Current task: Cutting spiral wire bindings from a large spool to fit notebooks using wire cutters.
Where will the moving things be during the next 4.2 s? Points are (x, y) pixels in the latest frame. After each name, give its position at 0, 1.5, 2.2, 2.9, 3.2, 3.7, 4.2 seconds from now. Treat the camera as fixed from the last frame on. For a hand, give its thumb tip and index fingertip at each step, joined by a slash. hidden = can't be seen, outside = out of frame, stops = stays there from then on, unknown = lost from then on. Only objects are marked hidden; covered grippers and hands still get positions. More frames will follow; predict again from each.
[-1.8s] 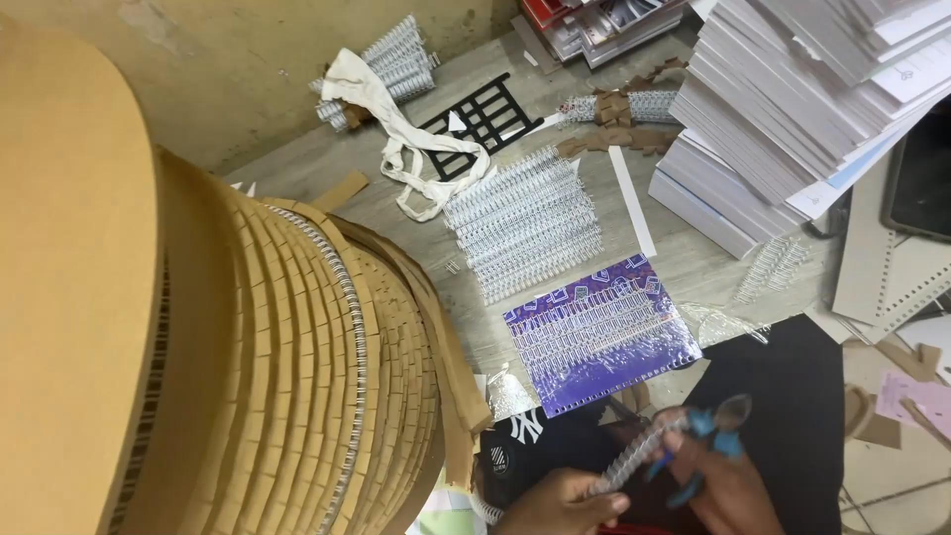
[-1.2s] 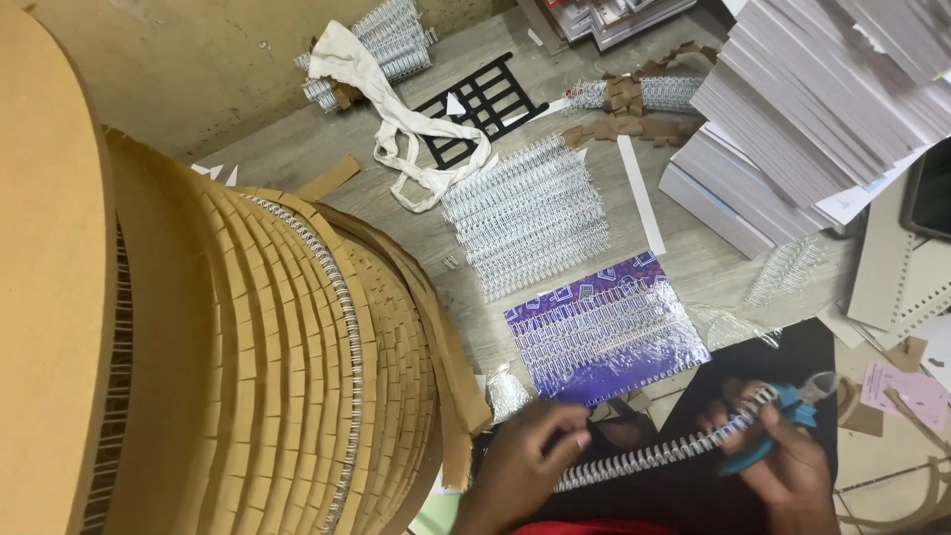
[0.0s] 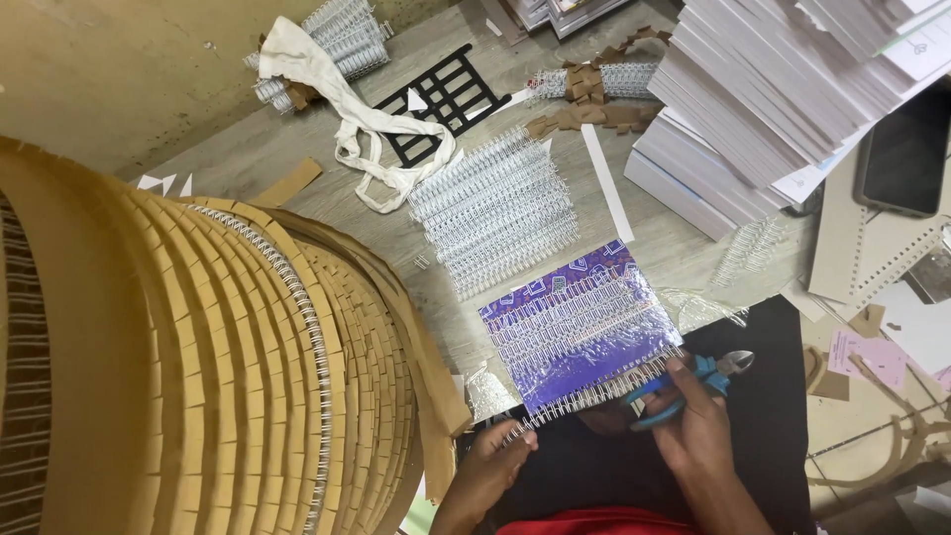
blue-handled wire cutters: (704, 377) (573, 429) (661, 404) (708, 374) (695, 375) (608, 429) (705, 365)
long uncut spiral wire strand: (587, 398) (533, 452) (533, 462) (545, 484) (507, 427) (553, 443) (579, 433)
cut spiral wire piece: hidden (614, 381) (615, 381) (615, 404) (582, 365) (588, 356) (588, 356)
left hand: (530, 432)/(514, 416) (541, 412)/(542, 431) (558, 415)/(560, 415) (569, 428)/(575, 416) (537, 398)/(537, 372) (564, 427)/(570, 389) (536, 519)/(525, 519)
right hand: (669, 364)/(683, 358) (570, 435)/(578, 441) (618, 394)/(624, 405) (674, 355)/(682, 357) (669, 352)/(642, 350) (574, 451)/(571, 424) (663, 356)/(669, 359)

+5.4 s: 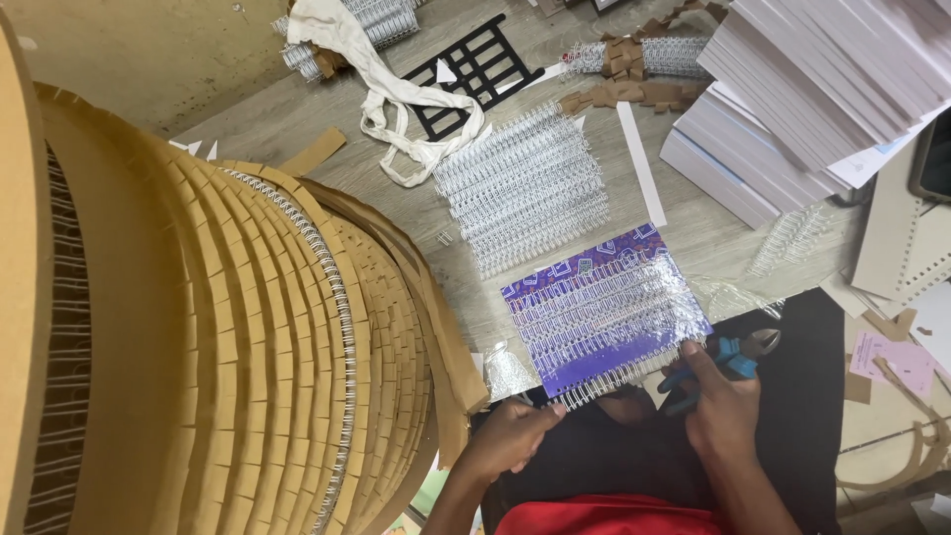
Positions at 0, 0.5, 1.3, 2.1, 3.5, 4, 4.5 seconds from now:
blue-handled wire cutters: (731, 360) (726, 357) (587, 415) (647, 408) (633, 405) (738, 365) (741, 358)
long uncut spiral wire strand: (609, 382) (607, 380) (549, 437) (551, 452) (570, 413) (590, 419) (606, 382)
cut spiral wire piece: hidden hidden (636, 369) (638, 371) (610, 347) stops
left hand: (564, 406)/(528, 451) (566, 395)/(531, 434) (560, 392)/(548, 385) (577, 402)/(575, 404) (576, 403)/(589, 378) (552, 470)/(551, 488) (540, 409)/(535, 440)
right hand: (689, 342)/(701, 351) (690, 338)/(699, 351) (583, 422)/(597, 428) (626, 413)/(620, 401) (595, 427)/(598, 404) (693, 353)/(695, 354) (703, 343)/(711, 348)

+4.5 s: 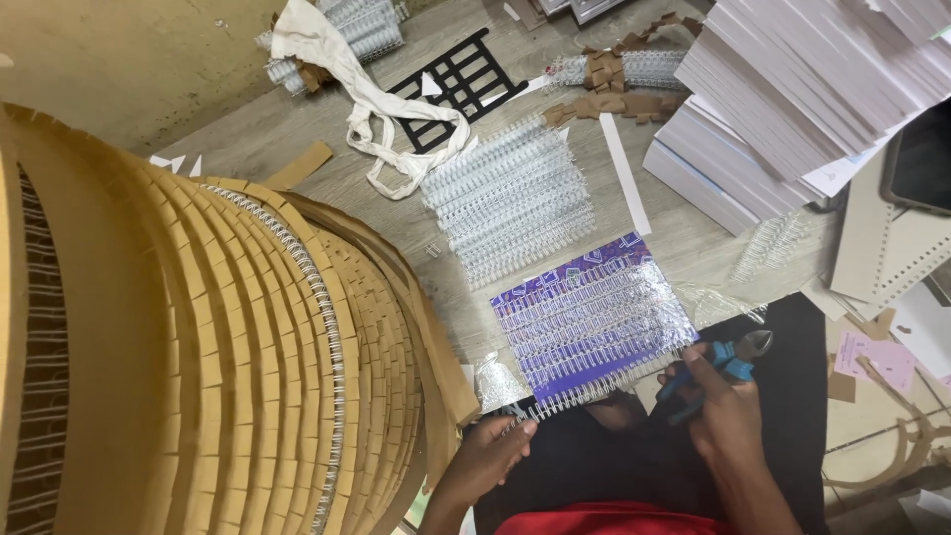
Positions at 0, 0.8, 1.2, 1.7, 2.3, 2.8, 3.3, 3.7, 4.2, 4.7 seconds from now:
blue-handled wire cutters: (725, 363) (725, 362) (728, 363) (726, 362) (595, 417) (579, 427) (577, 426) (709, 378) (717, 368) (717, 389)
long uncut spiral wire strand: (594, 391) (607, 386) (609, 385) (608, 384) (542, 457) (546, 450) (542, 473) (537, 468) (544, 472) (530, 426)
cut spiral wire piece: hidden hidden hidden hidden (623, 377) (624, 380) (624, 379) (617, 380) (622, 384) (604, 367)
left hand: (530, 420)/(526, 451) (547, 411)/(537, 475) (553, 403)/(537, 459) (555, 408)/(531, 456) (555, 413)/(538, 394) (555, 405)/(569, 431) (567, 409)/(575, 403) (563, 414)/(561, 414) (565, 407)/(564, 414) (564, 408)/(557, 372)
right hand: (687, 349)/(695, 353) (689, 348)/(695, 351) (689, 348)/(697, 353) (688, 347)/(696, 353) (602, 428)/(590, 417) (567, 431)/(575, 439) (565, 423)/(580, 447) (673, 356)/(670, 368) (678, 353)/(687, 355) (681, 372)/(671, 374)

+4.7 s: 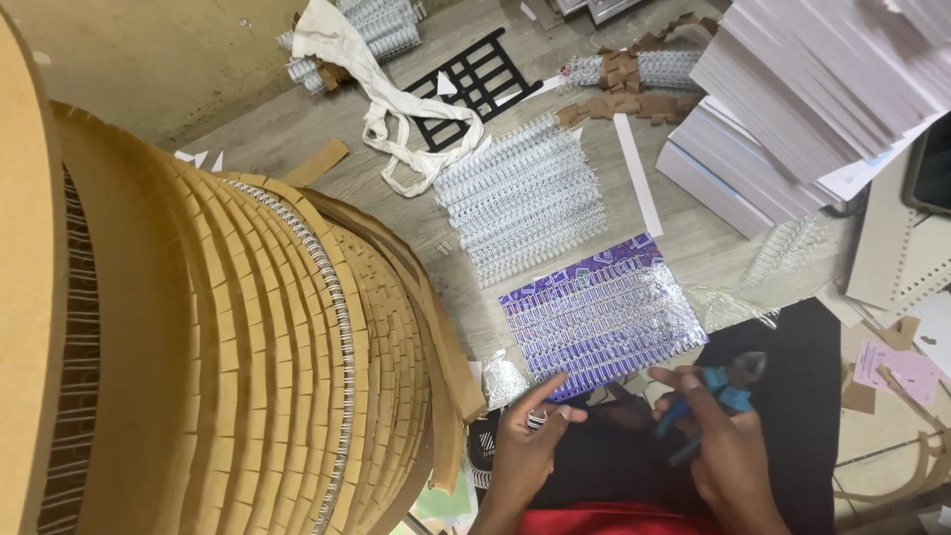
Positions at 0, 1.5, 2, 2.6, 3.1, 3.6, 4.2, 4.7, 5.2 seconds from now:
blue-handled wire cutters: (722, 391) (591, 289) (562, 240) (562, 241) (612, 398) (677, 424) (618, 275) (602, 244) (622, 280)
long uncut spiral wire strand: (533, 422) (525, 390) (524, 389) (526, 387) (562, 402) (584, 449) (545, 362) (537, 353) (568, 319)
small batch of cut spiral wires: (599, 322) (538, 254) (526, 242) (526, 244) (536, 243) (536, 243) (546, 250) (548, 247) (547, 256)
large pile of cut spiral wires: (520, 201) (520, 201) (520, 201) (520, 201) (520, 201) (520, 201) (522, 203) (538, 215) (535, 224)
left hand: (568, 405)/(562, 370) (547, 370)/(547, 341) (547, 370)/(552, 344) (545, 369)/(554, 346) (555, 375)/(567, 348) (611, 283)/(565, 225) (572, 134)/(526, 145) (605, 164)/(561, 132) (575, 223)/(542, 153)
right hand: (686, 373)/(676, 375) (560, 298)/(553, 275) (532, 252)/(528, 234) (531, 252)/(525, 235) (576, 425)/(579, 416) (635, 435)/(625, 421) (587, 273)/(596, 271) (567, 244)/(586, 250) (580, 286)/(586, 292)

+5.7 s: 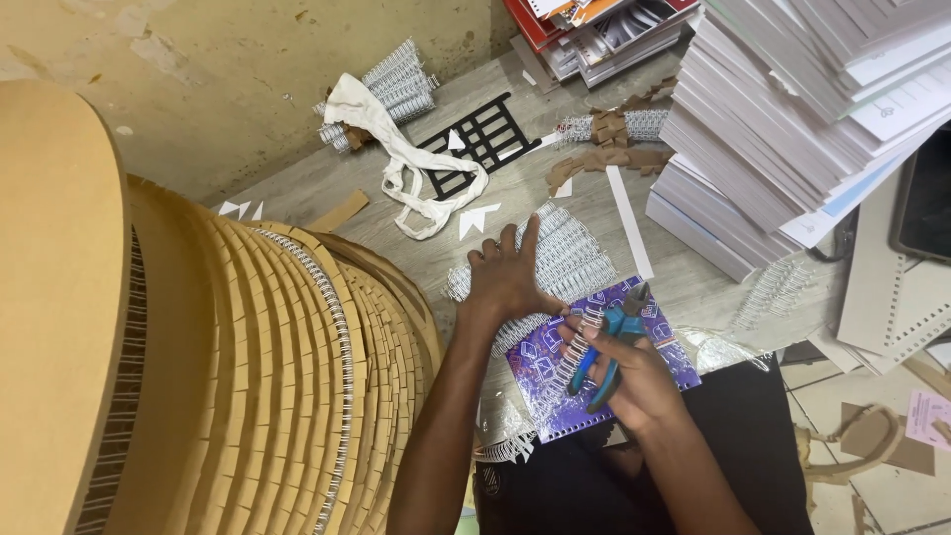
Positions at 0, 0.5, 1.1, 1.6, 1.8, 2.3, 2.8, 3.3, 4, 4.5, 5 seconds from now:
blue-handled wire cutters: (618, 327) (612, 326) (593, 447) (595, 446) (597, 448) (595, 443) (599, 448) (598, 447) (823, 446) (738, 418) (702, 416)
long uncut spiral wire strand: (569, 361) (565, 366) (543, 485) (544, 478) (544, 477) (544, 473) (544, 478) (538, 476) (694, 470) (637, 457) (597, 437)
small batch of cut spiral wires: (547, 294) (544, 292) (542, 246) (545, 244) (545, 241) (540, 242) (545, 243) (539, 242) (532, 249) stops
large pile of cut spiral wires: (532, 270) (531, 269) (529, 218) (530, 219) (529, 215) (524, 218) (529, 218) (524, 219) stops
left hand: (569, 311)/(533, 213) (565, 308)/(535, 208) (563, 250)/(539, 166) (566, 258)/(535, 170) (562, 256)/(532, 165) (552, 254)/(533, 171) (570, 259)/(529, 167) (562, 260)/(509, 186) (631, 529)/(639, 497) (581, 514)/(592, 518) (538, 488)/(546, 493)
right hand: (585, 332)/(598, 333) (579, 336)/(583, 326) (573, 476)/(556, 469) (573, 479)/(564, 467) (575, 479)/(569, 463) (573, 473)/(563, 459) (570, 478)/(561, 465) (567, 472)/(557, 459) (805, 430)/(788, 415) (705, 409)/(708, 407) (675, 399)/(686, 405)

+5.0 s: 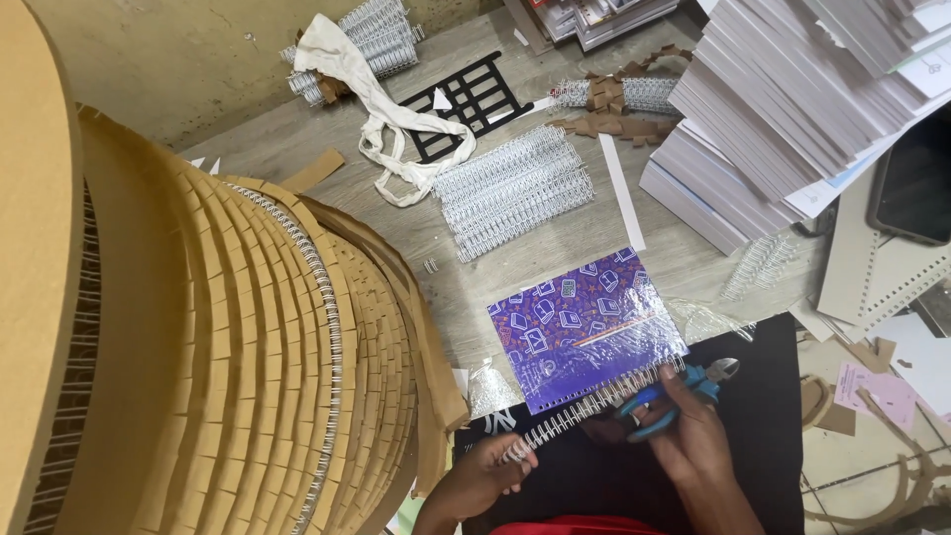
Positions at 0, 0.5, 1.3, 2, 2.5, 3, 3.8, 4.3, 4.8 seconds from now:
blue-handled wire cutters: (689, 386) (687, 384) (585, 434) (569, 437) (687, 388) (699, 379) (690, 352) (607, 420) (706, 373)
long uncut spiral wire strand: (587, 409) (591, 397) (528, 461) (530, 473) (536, 474) (533, 478) (509, 380) (574, 426) (587, 406)
cut spiral wire piece: hidden hidden (612, 388) (613, 389) (614, 388) (610, 391) (587, 334) (576, 308) (576, 308)
left hand: (528, 461)/(535, 465) (531, 414)/(513, 450) (547, 417)/(546, 430) (560, 416)/(561, 429) (546, 400)/(555, 412) (548, 411)/(539, 417) (540, 354)/(523, 326) (602, 415)/(605, 386) (533, 456)/(522, 432)
right hand: (664, 370)/(674, 376) (659, 366)/(669, 367) (596, 447)/(581, 430) (550, 432)/(564, 456) (655, 372)/(652, 383) (675, 357)/(672, 364) (670, 337)/(645, 329) (574, 433)/(574, 427) (670, 363)/(682, 369)

